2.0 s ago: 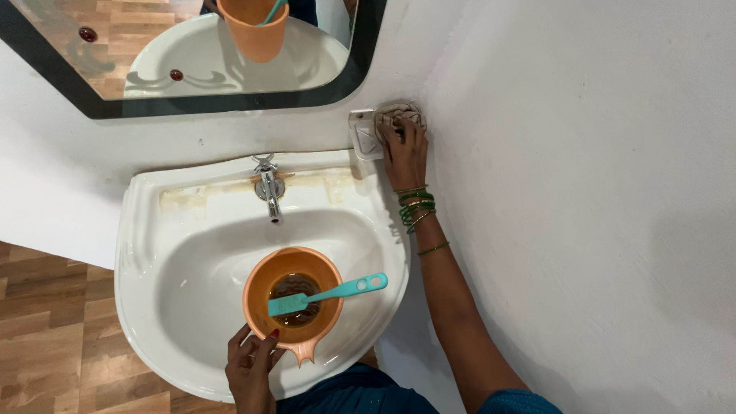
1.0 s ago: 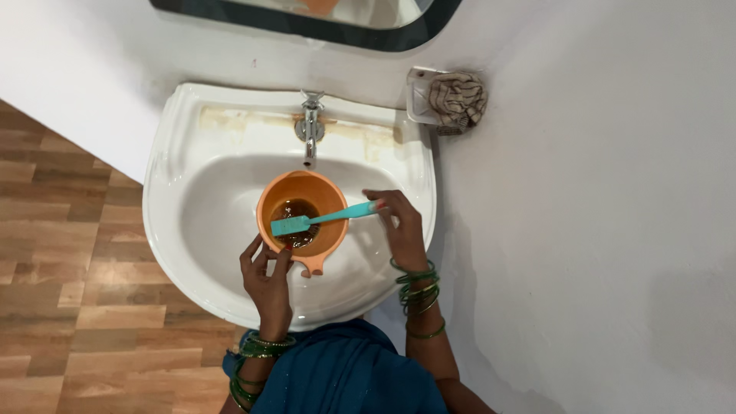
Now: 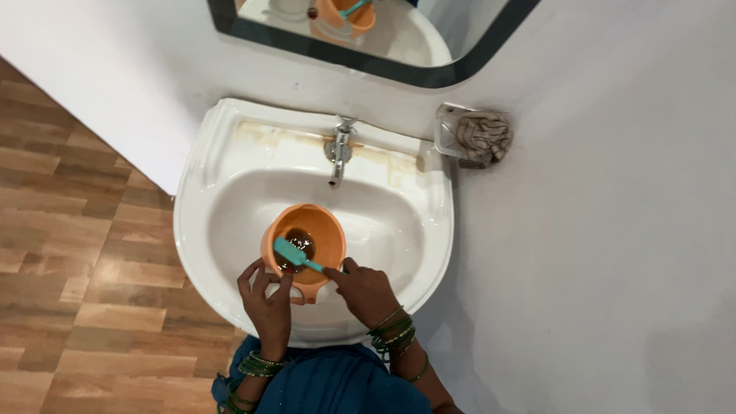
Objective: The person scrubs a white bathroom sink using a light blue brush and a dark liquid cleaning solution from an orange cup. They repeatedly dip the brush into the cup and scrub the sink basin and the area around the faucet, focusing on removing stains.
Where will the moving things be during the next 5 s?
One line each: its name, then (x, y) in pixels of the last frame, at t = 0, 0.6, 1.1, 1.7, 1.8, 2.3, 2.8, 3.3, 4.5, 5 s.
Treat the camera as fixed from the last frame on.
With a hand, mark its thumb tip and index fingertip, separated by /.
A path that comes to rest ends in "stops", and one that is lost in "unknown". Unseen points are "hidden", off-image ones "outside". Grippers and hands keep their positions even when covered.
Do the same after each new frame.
orange plastic cup: (305, 247) (283, 237) (280, 234) (282, 237) (280, 237) (278, 236) (275, 235) (274, 234) (279, 241) (276, 242)
light blue scrub brush: (311, 265) (294, 252) (281, 251) (284, 250) (287, 244) (295, 249) (292, 251) (311, 203) (291, 190) (275, 183)
left hand: (291, 275)/(282, 267) (266, 257)/(260, 263) (258, 254)/(257, 258) (257, 252)/(256, 259) (254, 252)/(255, 259) (252, 252)/(252, 260) (250, 250)/(251, 257) (248, 252)/(249, 260) (254, 259)/(253, 262) (251, 258)/(250, 260)
right hand: (337, 292)/(326, 268) (312, 285)/(309, 263) (298, 286)/(295, 264) (303, 279)/(297, 262) (309, 278)/(301, 257) (317, 280)/(312, 262) (316, 274)/(315, 262) (338, 237)/(337, 218) (309, 211)/(305, 201) (293, 203)/(291, 196)

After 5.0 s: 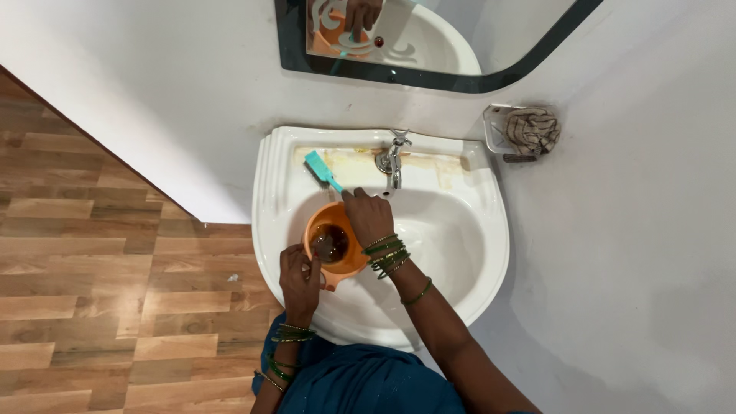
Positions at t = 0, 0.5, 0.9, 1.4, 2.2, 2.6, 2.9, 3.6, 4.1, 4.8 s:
light blue scrub brush: (335, 185) (358, 172) (378, 180) (341, 188) (362, 190) (353, 165) (370, 166) (333, 182) (326, 186) (329, 189)
right hand: (353, 203)/(350, 197) (369, 190)/(369, 188) (390, 199)/(387, 192) (357, 210)/(351, 201) (377, 209)/(372, 199) (367, 176)/(365, 170) (386, 167)/(383, 167) (350, 189)/(345, 188) (341, 199)/(342, 199) (348, 207)/(349, 205)

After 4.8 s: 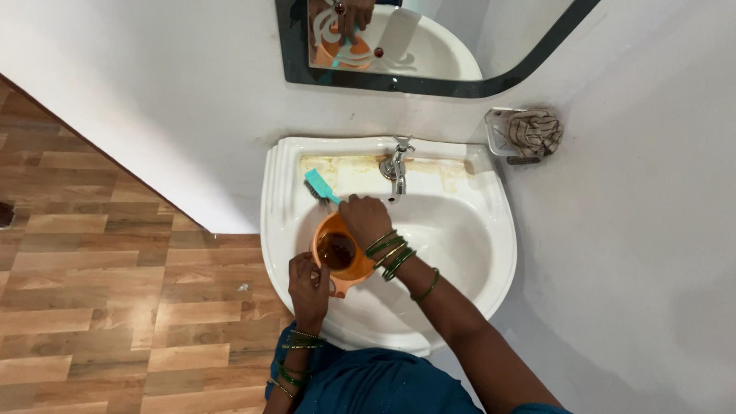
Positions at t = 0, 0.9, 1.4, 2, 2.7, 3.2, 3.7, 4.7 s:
light blue scrub brush: (332, 198) (360, 175) (344, 198) (345, 202) (342, 196) (344, 199) (339, 198) (319, 183)
right hand: (351, 215)/(351, 214) (366, 188)/(367, 193) (349, 218)/(349, 220) (350, 223)/(352, 225) (348, 222)/(348, 224) (353, 222)/(355, 222) (351, 220)/(352, 218) (330, 197)/(331, 200)

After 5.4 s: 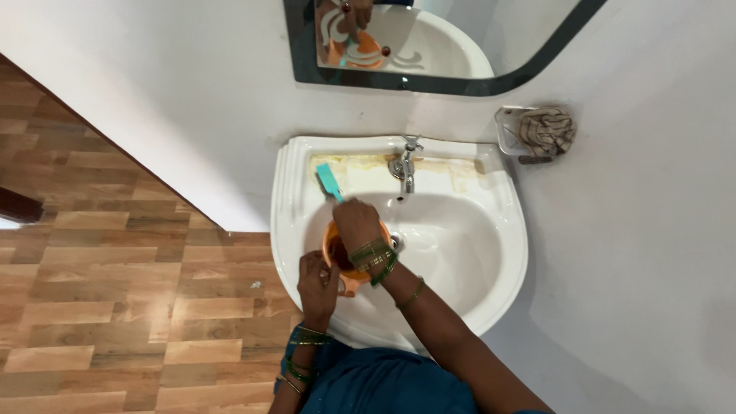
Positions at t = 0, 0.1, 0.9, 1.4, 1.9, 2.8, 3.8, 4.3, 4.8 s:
light blue scrub brush: (337, 195) (340, 201) (332, 184) (343, 196) (347, 199) (321, 175) (319, 204) (320, 211) (339, 177)
right hand: (348, 218)/(349, 219) (348, 229)/(350, 228) (340, 208)/(339, 210) (353, 219)/(354, 219) (355, 224)/(358, 223) (331, 203)/(329, 206) (328, 238)/(330, 233) (330, 248)/(332, 227) (364, 195)/(353, 182)

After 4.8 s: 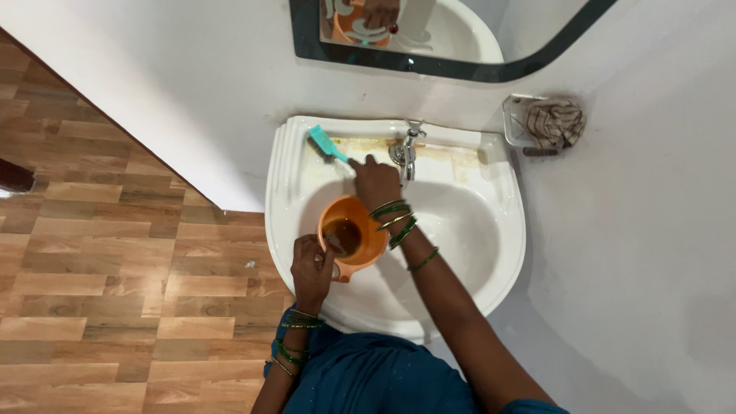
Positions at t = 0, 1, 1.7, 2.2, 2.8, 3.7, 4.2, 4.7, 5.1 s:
light blue scrub brush: (339, 155) (381, 146) (335, 161) (389, 181) (395, 166) (379, 178) (339, 173) (402, 174) (340, 167)
right hand: (363, 176)/(352, 162) (402, 150)/(398, 150) (351, 187)/(344, 170) (399, 215)/(400, 199) (397, 198)/(399, 184) (375, 212)/(378, 201) (345, 211)/(347, 195) (409, 209)/(409, 203) (352, 203)/(351, 191)

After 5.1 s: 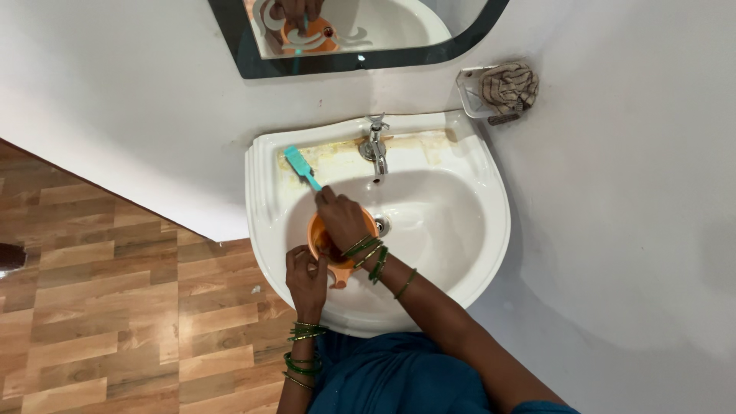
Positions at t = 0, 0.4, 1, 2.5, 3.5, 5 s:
light blue scrub brush: (311, 178) (298, 208) (294, 211) (300, 174) (332, 185) (290, 208)
left hand: (323, 256)/(318, 260) (322, 258)/(316, 250) (319, 263)/(313, 253) (317, 257)/(310, 255) (326, 257)/(320, 258) (330, 260)/(303, 241)
right hand: (330, 211)/(326, 199) (322, 249)/(316, 231) (317, 245)/(315, 235) (304, 202)/(305, 200) (353, 191)/(345, 192) (307, 246)/(302, 230)

